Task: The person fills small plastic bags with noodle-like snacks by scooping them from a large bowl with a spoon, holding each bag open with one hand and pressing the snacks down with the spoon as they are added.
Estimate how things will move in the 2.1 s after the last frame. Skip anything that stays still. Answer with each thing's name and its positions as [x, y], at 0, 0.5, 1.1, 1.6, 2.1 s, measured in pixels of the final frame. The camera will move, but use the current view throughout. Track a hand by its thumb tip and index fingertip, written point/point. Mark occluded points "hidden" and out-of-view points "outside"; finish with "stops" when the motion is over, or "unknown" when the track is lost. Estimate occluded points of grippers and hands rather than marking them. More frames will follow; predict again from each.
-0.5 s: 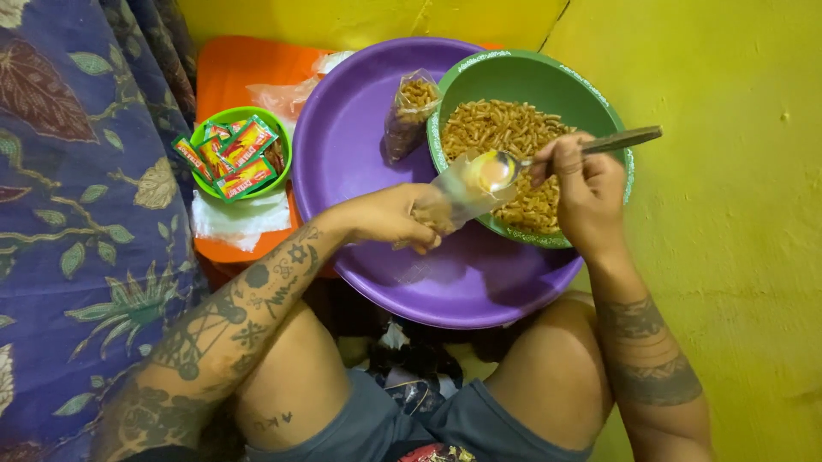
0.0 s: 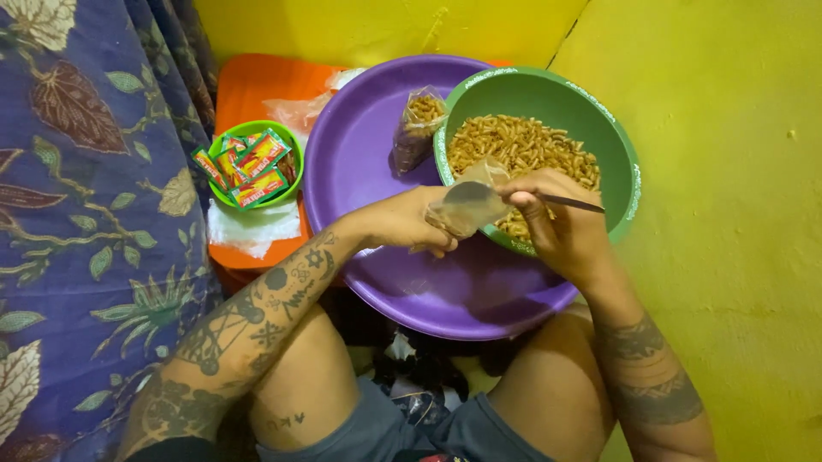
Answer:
metal spoon: [524, 198] [502, 207] [495, 209] [513, 198] [514, 200]
small clear plastic bag: [465, 205] [458, 210] [448, 204] [452, 192] [453, 191]
left hand: [450, 245]/[468, 208] [446, 242]/[464, 209] [434, 236]/[450, 209] [439, 232]/[456, 201] [441, 229]/[457, 200]
right hand: [513, 192]/[497, 189] [496, 206]/[485, 196] [488, 211]/[479, 207] [506, 198]/[500, 192] [506, 201]/[499, 197]

